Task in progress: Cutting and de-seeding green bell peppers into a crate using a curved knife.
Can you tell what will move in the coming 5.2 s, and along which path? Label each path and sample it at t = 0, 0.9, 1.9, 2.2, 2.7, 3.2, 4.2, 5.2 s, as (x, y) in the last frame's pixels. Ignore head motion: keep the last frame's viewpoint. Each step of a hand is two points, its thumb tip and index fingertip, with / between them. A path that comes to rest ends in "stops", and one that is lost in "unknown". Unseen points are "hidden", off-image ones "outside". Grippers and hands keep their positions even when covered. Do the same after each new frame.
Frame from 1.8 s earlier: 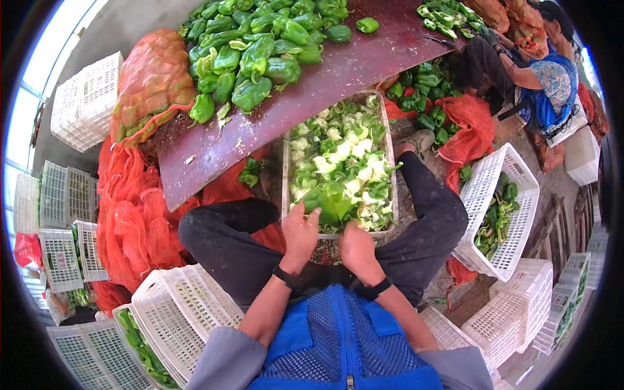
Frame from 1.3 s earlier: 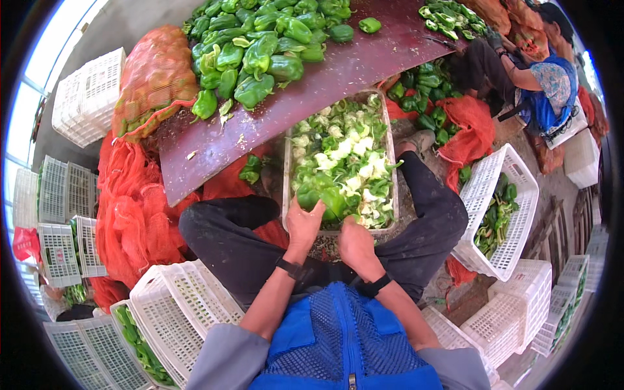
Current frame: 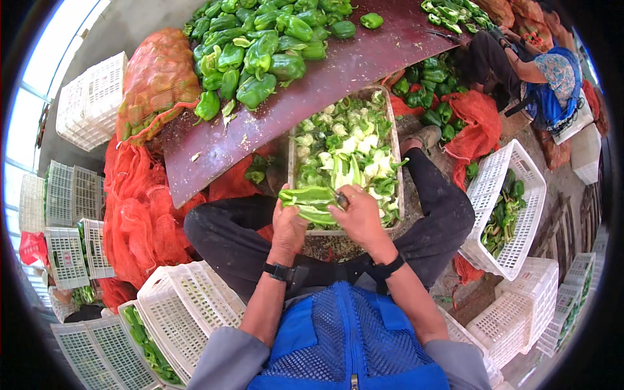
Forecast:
curved knife: (338, 198) (337, 206) (355, 188) (357, 169) (343, 169) (344, 163) (331, 198) (378, 184)
large green bell pepper: (310, 205) (324, 214) (331, 228) (316, 215) (173, 293) (191, 315) (191, 315) hidden
long green pepper half: (347, 174) (347, 174) (347, 174) (347, 174) (347, 174) (347, 174) (315, 193) (315, 210)
left hand: (297, 208)/(291, 185) (318, 222)/(311, 194) (316, 215)/(319, 205) (299, 207)/(296, 192) (160, 299)/(136, 287) (261, 249)/(249, 231) (304, 220)/(294, 199) (321, 218)/(316, 207)
right hand: (334, 202)/(343, 198) (335, 210)/(338, 207) (346, 222)/(344, 220) (358, 194)/(365, 185) (354, 203)/(361, 182) (347, 204)/(347, 187) (326, 226)/(333, 227) (359, 213)/(349, 207)

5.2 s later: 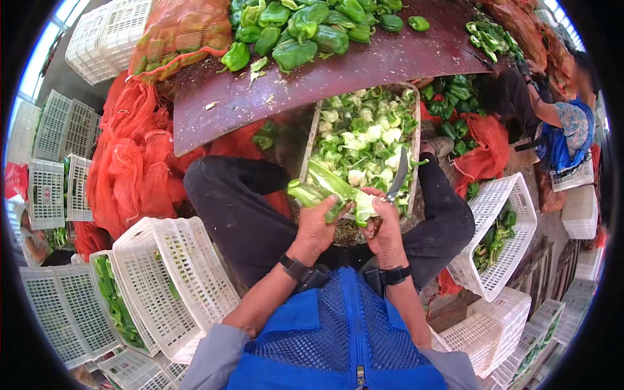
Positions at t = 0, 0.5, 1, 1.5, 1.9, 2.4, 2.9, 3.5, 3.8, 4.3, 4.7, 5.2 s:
curved knife: (400, 175) (421, 160) (422, 169) (406, 163) (388, 160) (387, 171) (376, 176) (406, 183) (403, 181) (404, 177) (370, 180) (380, 177)
long green pepper half: (321, 188) (322, 183) (322, 169) (204, 194) (152, 267) hidden hidden hidden hidden hidden hidden hidden
pale pepper core: (364, 207) (394, 185) (405, 191) (392, 194) (370, 201) (362, 204) (369, 206) (358, 198) (358, 193) (367, 195) (366, 195) (377, 193)
left hand: (334, 196)/(329, 184) (336, 200)/(335, 175) (320, 186)/(324, 165) (204, 216)/(198, 193) (141, 268)/(125, 247) (339, 219)/(325, 186) (350, 222)/(341, 192) (332, 200)/(332, 189) (328, 195)/(331, 185) (346, 196)/(346, 183) (341, 196)/(345, 187) (343, 201)/(349, 194)
right hand: (376, 199)/(366, 191) (399, 185)/(395, 178) (406, 193)/(398, 178) (393, 186)/(385, 186) (371, 190)/(365, 182) (355, 202)/(352, 198) (353, 209)/(355, 204) (375, 200)/(375, 199) (378, 205)/(377, 197) (375, 197)/(376, 195) (349, 204)/(350, 203) (363, 199)/(367, 193)

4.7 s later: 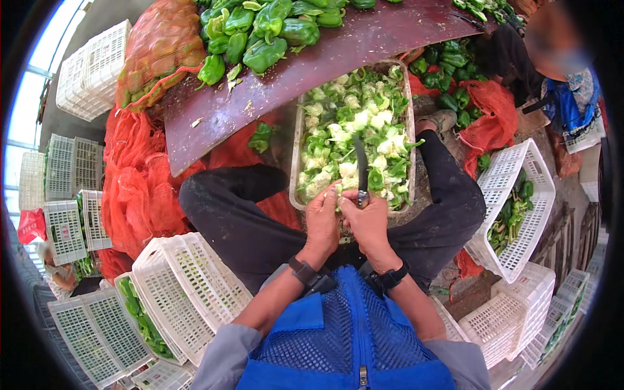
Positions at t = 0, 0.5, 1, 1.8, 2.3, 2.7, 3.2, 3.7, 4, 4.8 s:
curved knife: (362, 172) (372, 168) (387, 169) (374, 167) (370, 164) (384, 149) (371, 166) (395, 154) (389, 119) (401, 147)
pale pepper core: (338, 197) (351, 193) (363, 198) (347, 199) (345, 199) (332, 196) (331, 192) (304, 176) (304, 176) hidden
left hand: (335, 193)/(340, 182) (336, 198)/(343, 189) (350, 202)/(353, 191) (345, 196)/(347, 184) (352, 207)/(353, 186) (338, 195)/(344, 183) (334, 195)/(344, 182) (262, 194)/(265, 179) (160, 229)/(159, 219) (183, 112)/(176, 99)
right hand: (342, 201)/(343, 199) (355, 193)/(360, 186) (368, 200)/(371, 190) (356, 195)/(361, 192) (355, 198)/(359, 190) (376, 173)/(386, 165) (357, 191)/(359, 195) (383, 177)/(401, 164) (373, 144)/(392, 130) (390, 163)/(398, 170)

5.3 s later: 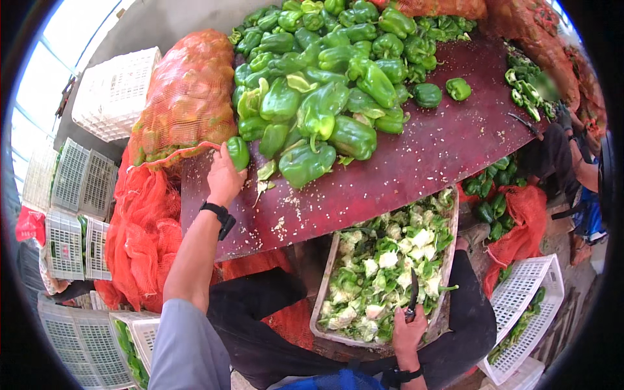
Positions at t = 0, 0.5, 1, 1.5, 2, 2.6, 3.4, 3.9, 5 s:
curved knife: (413, 294) (394, 278) (380, 308) (387, 292) (407, 303) (390, 303) hidden hidden (391, 288)
small green bell pepper: (237, 153) (266, 229) (340, 334) (375, 307) (391, 298) (393, 295) (394, 278) (380, 275) (346, 317)
left hand: (245, 172)/(226, 142) (248, 233)/(267, 234) (327, 343)/(328, 323) (363, 311)/(365, 293) (376, 309)/(376, 289) (371, 303)/(373, 288) (381, 284)/(385, 259) (369, 270)/(361, 248) (330, 327)/(321, 285)
right hand: (399, 310)/(404, 316) (370, 301)/(378, 293) (346, 342)/(363, 315) (372, 322)/(393, 293) (395, 328)/(407, 315) (383, 318)/(392, 311) (377, 294)/(383, 288) (372, 293)/(378, 288) (379, 318)/(387, 315)

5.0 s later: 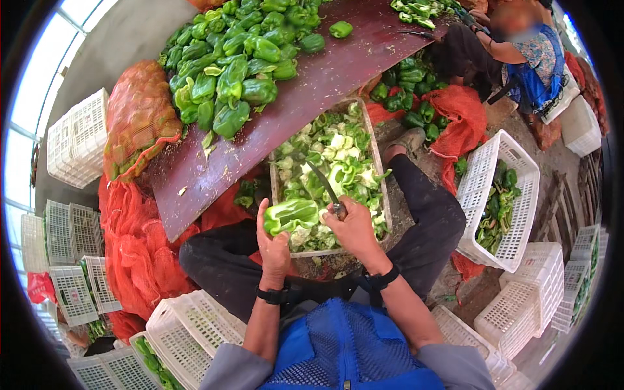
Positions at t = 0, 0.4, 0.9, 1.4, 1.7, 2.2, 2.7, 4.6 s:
curved knife: (325, 186) (327, 223) (355, 192) (357, 201) (340, 168) (343, 166) (345, 164) (339, 195)
small green bell pepper: (291, 216) (308, 230) (317, 234) (331, 241) (256, 250) (163, 344) hidden hidden
short green pepper half: (346, 180) (346, 180) (346, 180) (346, 180) hidden hidden hidden (328, 222)
left hand: (284, 232)/(266, 200) (302, 241)/(287, 208) (305, 245)/(300, 212) (324, 251)/(314, 221) (254, 263)/(227, 234) (169, 343)/(140, 335) (275, 233)/(271, 221) (329, 232)/(327, 214)
right hand: (326, 216)/(334, 214) (319, 228)/(327, 219) (344, 217)/(349, 222) (343, 228)/(346, 227) (340, 194)/(349, 183) (342, 203)/(346, 186) (347, 191)/(351, 188) (329, 222)/(338, 220)

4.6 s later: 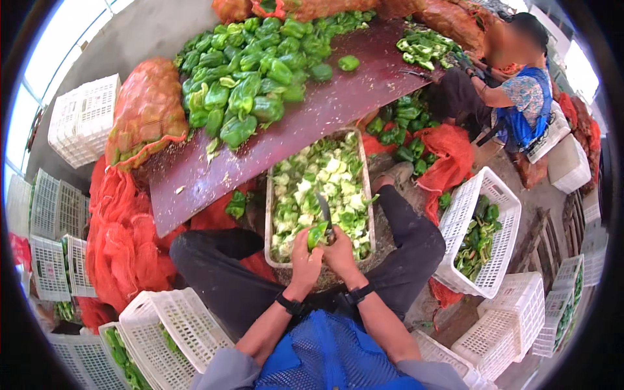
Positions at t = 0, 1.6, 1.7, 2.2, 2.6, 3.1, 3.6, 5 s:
curved knife: (327, 215) (321, 221) (320, 222) (314, 241) (330, 231) (343, 201) (312, 213) (339, 227)
short green pepper half: (317, 235) (304, 233) (305, 233) (304, 244) (283, 220) (131, 295) hidden hidden
green pepper stem end: hidden hidden hidden hidden hidden (332, 227) (296, 246) (327, 257)
left hand: (315, 247)/(315, 231) (312, 247)/(309, 223) (312, 248)/(310, 223) (293, 236)/(305, 231) (280, 224)/(280, 214) (135, 298)/(122, 288) (193, 302)/(188, 288) (290, 263)/(295, 250)
right hand: (315, 239)/(324, 238) (321, 240)/(323, 238) (318, 241)/(320, 240) (315, 252)/(317, 256) (329, 236)/(335, 220) (337, 226)/(334, 223) (305, 261)/(301, 236) (323, 254)/(323, 254)

